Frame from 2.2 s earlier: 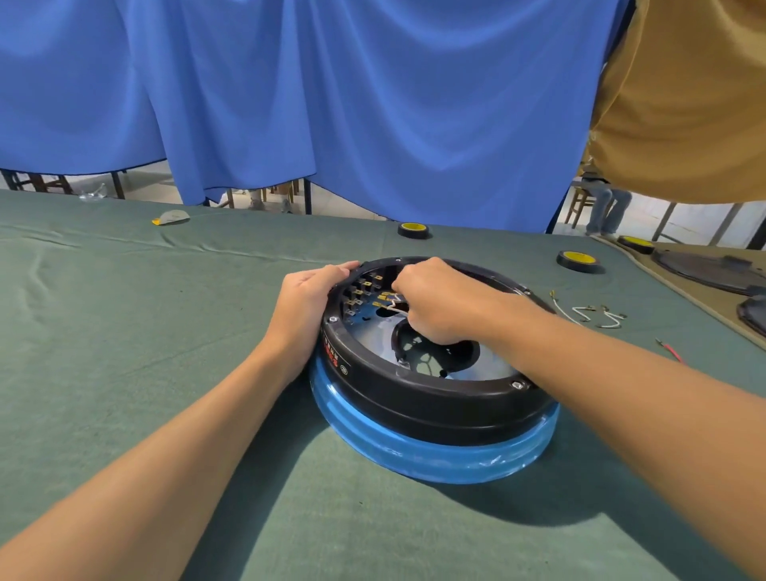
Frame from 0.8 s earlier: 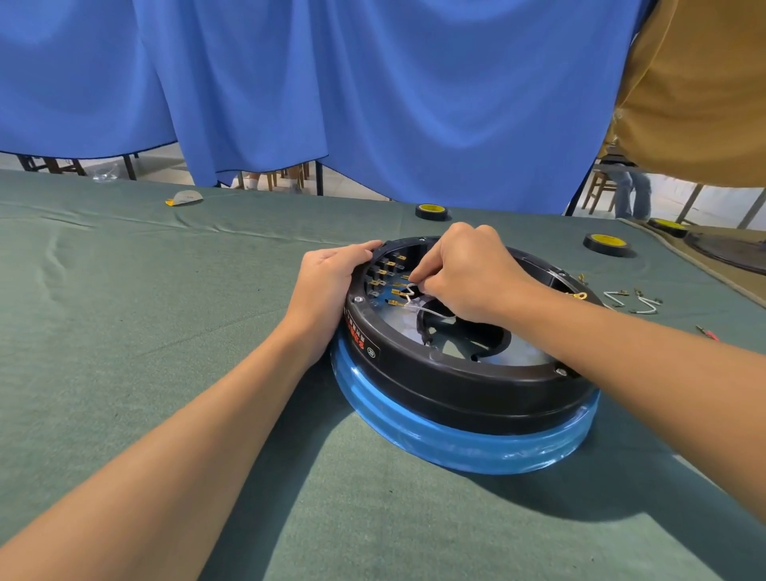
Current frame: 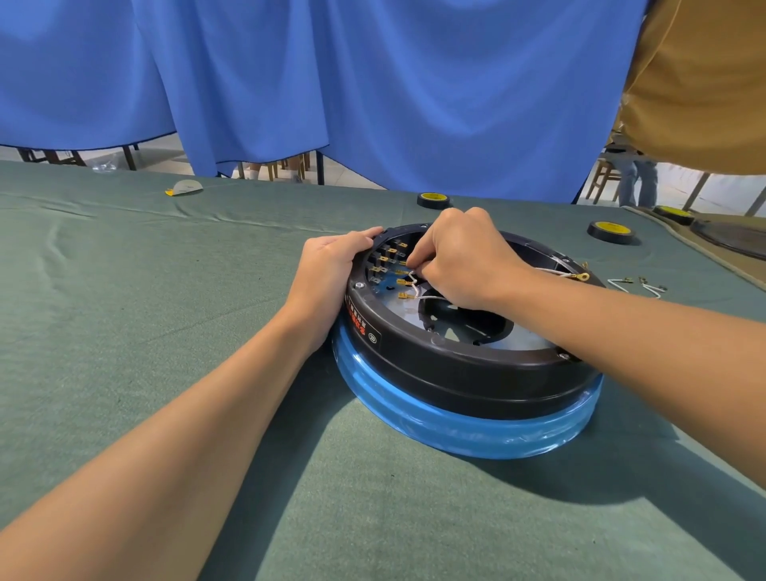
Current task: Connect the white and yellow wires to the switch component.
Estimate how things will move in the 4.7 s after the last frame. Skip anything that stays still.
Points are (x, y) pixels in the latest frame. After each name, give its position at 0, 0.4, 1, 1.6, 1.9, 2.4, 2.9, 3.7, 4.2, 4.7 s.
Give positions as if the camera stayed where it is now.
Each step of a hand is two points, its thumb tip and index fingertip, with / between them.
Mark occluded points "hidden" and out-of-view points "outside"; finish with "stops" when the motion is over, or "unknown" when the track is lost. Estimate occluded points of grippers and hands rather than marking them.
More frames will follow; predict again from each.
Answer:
white wire with yellow ring terminal: (429, 297) (419, 296) (422, 299) (430, 300) (424, 299) (427, 299) (423, 300) (411, 299) (418, 299) (404, 300)
left hand: (366, 244)/(386, 230) (364, 245)/(386, 232) (379, 249)/(391, 246) (375, 249)/(385, 244) (375, 250)/(390, 247) (376, 251)/(392, 253) (366, 248)/(397, 250) (363, 247)/(394, 243) (366, 242)/(379, 264) (363, 246)/(371, 278)
right hand: (430, 259)/(407, 260) (421, 261)/(402, 261) (398, 266)/(392, 274) (412, 269)/(401, 282) (409, 267)/(403, 284) (405, 267)/(400, 278) (399, 269)/(397, 279) (390, 267)/(396, 267) (406, 247)/(399, 251) (388, 278)/(390, 278)

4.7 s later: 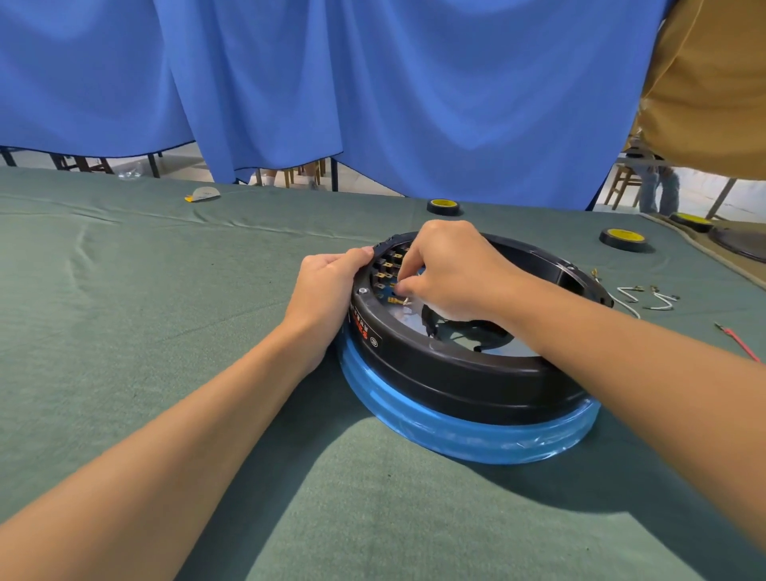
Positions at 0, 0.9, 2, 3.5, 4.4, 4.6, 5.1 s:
white wire with yellow ring terminal: (408, 304) (395, 299) hidden (395, 299) (464, 274) stops
left hand: (369, 251)/(377, 282) (369, 249)/(368, 288) (370, 259)/(395, 271) (368, 259)/(369, 293) (400, 251)/(407, 216) (401, 249)/(403, 213) (577, 256)/(526, 243)
right hand: (393, 282)/(395, 282) (387, 275)/(388, 281) (381, 294)/(385, 305) (404, 270)/(403, 285) (527, 248)/(520, 257) (522, 244)/(519, 258) (641, 253)/(634, 279)

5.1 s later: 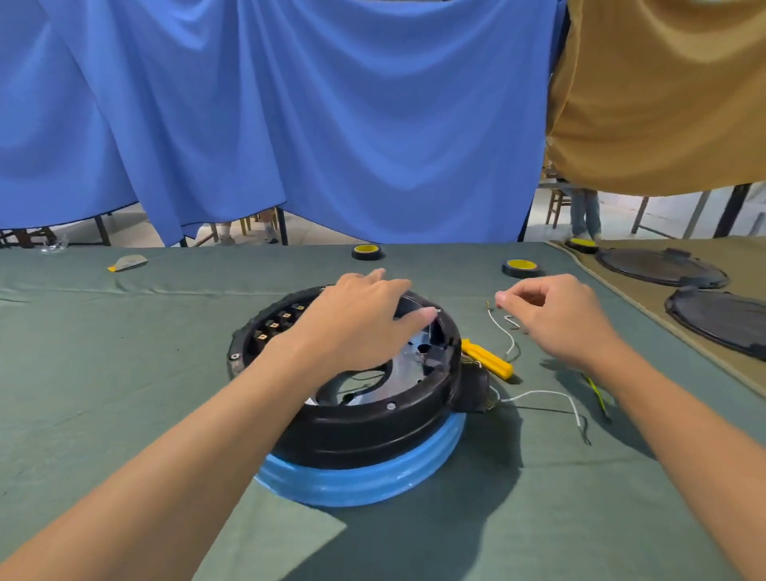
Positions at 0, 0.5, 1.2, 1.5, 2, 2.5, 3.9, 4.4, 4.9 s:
round black and blue appliance base: (349, 395) (327, 388) (330, 388) (330, 388) (330, 388) (336, 387) (344, 395) stops
branched white wire with brass terminals: (536, 393) (521, 393) (474, 311) (451, 291) (407, 301) (356, 316) (330, 351) (318, 354) (319, 354)
left hand: (432, 305)/(404, 292) (447, 338)/(449, 301) (443, 289)/(439, 287) (438, 260)/(449, 274) (348, 198)/(364, 233) (261, 288)/(271, 288) (252, 314)/(273, 295) stops
right hand: (496, 292)/(495, 315) (481, 345)/(490, 359) (467, 314)/(466, 296) (440, 299)/(445, 260) (391, 239)/(389, 232) (344, 260)/(339, 263) (311, 319)/(307, 317) (304, 325)/(295, 317) (307, 323)/(297, 315)

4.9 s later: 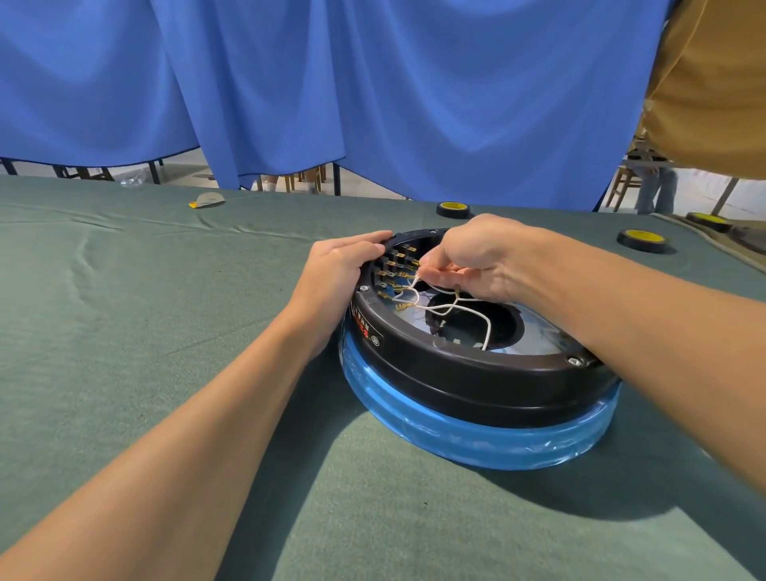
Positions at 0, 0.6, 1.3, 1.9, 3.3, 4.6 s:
right hand: (429, 271)/(416, 262) (421, 259)/(413, 253) (415, 265)/(409, 273) (400, 273)/(407, 271) (411, 258)/(415, 262) (422, 262)/(411, 267)

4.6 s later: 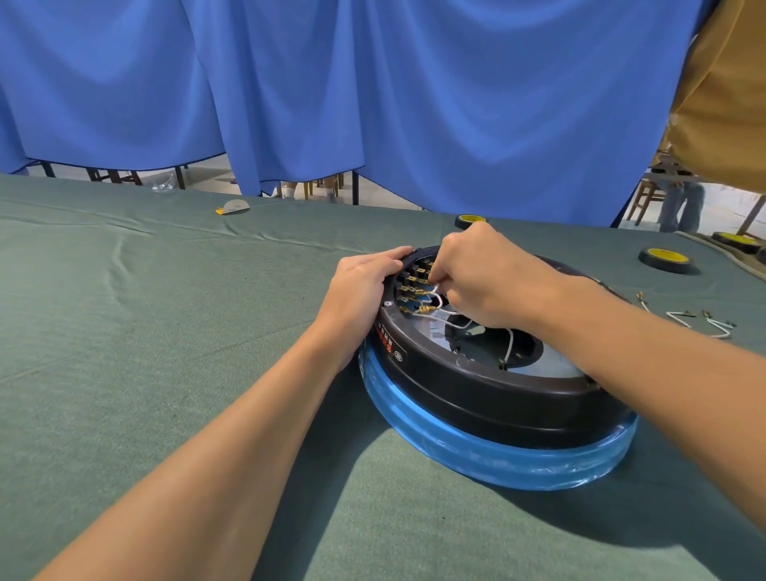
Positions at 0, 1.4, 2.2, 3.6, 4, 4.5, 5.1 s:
branched white wire with brass terminals: (461, 317) (504, 347) (455, 313) (470, 328) (476, 335) (467, 349) (460, 345)
left hand: (391, 268)/(412, 248) (393, 272)/(409, 253) (394, 269)/(413, 250) (393, 269)/(414, 250) (393, 267)/(408, 249) (390, 269)/(412, 283) (393, 273)/(395, 258)
right hand: (444, 278)/(432, 282) (421, 284)/(421, 288) (441, 281)/(429, 282) (404, 306)/(407, 310) (404, 297)/(419, 306) (403, 291)/(415, 306) (405, 288)/(415, 303)

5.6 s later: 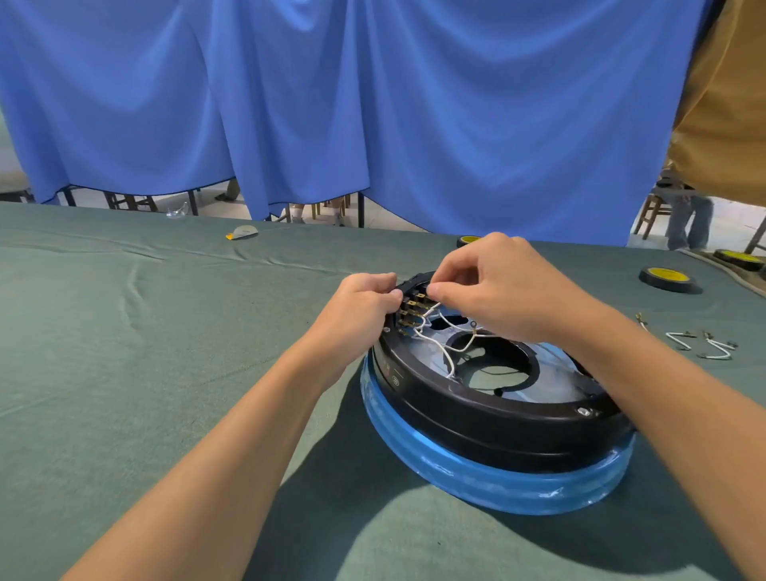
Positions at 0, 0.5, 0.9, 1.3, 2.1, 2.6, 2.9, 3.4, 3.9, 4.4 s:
round black and blue appliance base: (498, 395) (496, 385) (476, 373) (468, 373) (465, 374) (465, 374) (465, 374) (465, 374) (457, 375) (471, 379)
long single white wire: (670, 348) (670, 348) (670, 348) (655, 332) (583, 290) (551, 267) (566, 292) (493, 266) (443, 324) (449, 352)
left hand: (395, 296)/(391, 276) (385, 295)/(407, 282) (583, 304)/(560, 314) (598, 333)/(578, 306) (569, 240)/(558, 202) (565, 247)/(554, 241) (579, 234)/(567, 243) (392, 249)/(400, 249) (355, 295)/(368, 272) (355, 295)/(365, 275)
right hand: (429, 285)/(429, 303) (595, 287)/(590, 300) (620, 271)/(602, 276) (679, 355)/(673, 351) (626, 307)/(616, 287) (582, 265)/(565, 241) (586, 255)/(562, 226) (507, 264)/(482, 265) (411, 281)/(412, 298) (395, 298)/(395, 316)

